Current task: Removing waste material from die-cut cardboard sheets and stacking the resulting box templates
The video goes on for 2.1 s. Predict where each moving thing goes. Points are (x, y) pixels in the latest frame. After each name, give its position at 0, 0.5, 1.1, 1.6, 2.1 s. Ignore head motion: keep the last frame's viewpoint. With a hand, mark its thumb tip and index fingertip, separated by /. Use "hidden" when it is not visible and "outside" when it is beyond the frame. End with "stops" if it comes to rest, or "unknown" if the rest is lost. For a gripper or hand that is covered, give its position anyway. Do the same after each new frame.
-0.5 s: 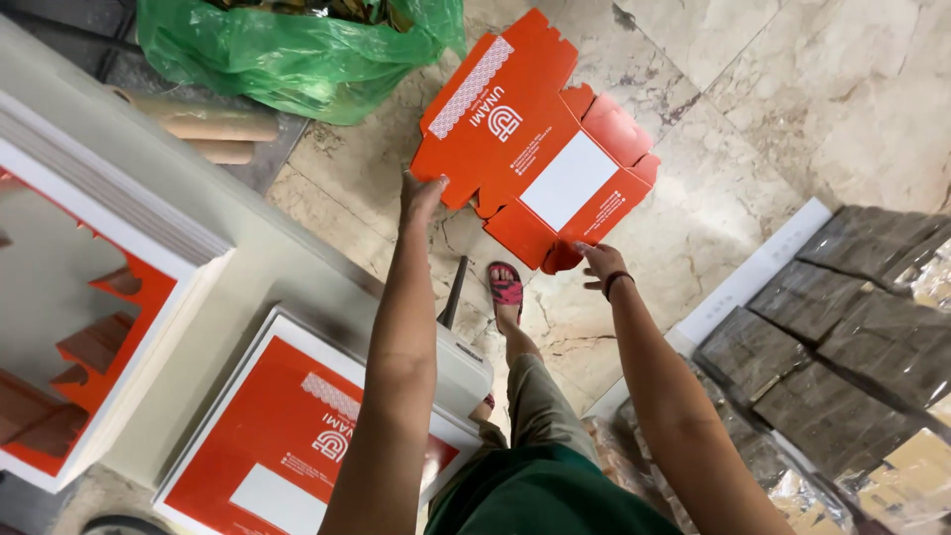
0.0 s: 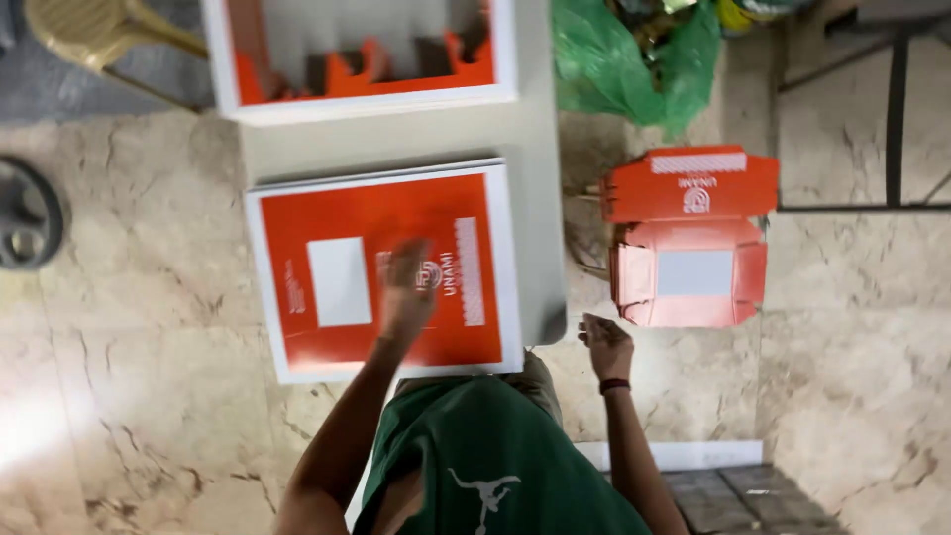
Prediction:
left hand: (429, 272)/(422, 240) (289, 325)/(279, 309) (263, 320)/(257, 305) (257, 321)/(262, 314) (263, 320)/(269, 316)
right hand: (584, 317)/(586, 318) (508, 344)/(520, 332) (494, 339)/(523, 333) stops

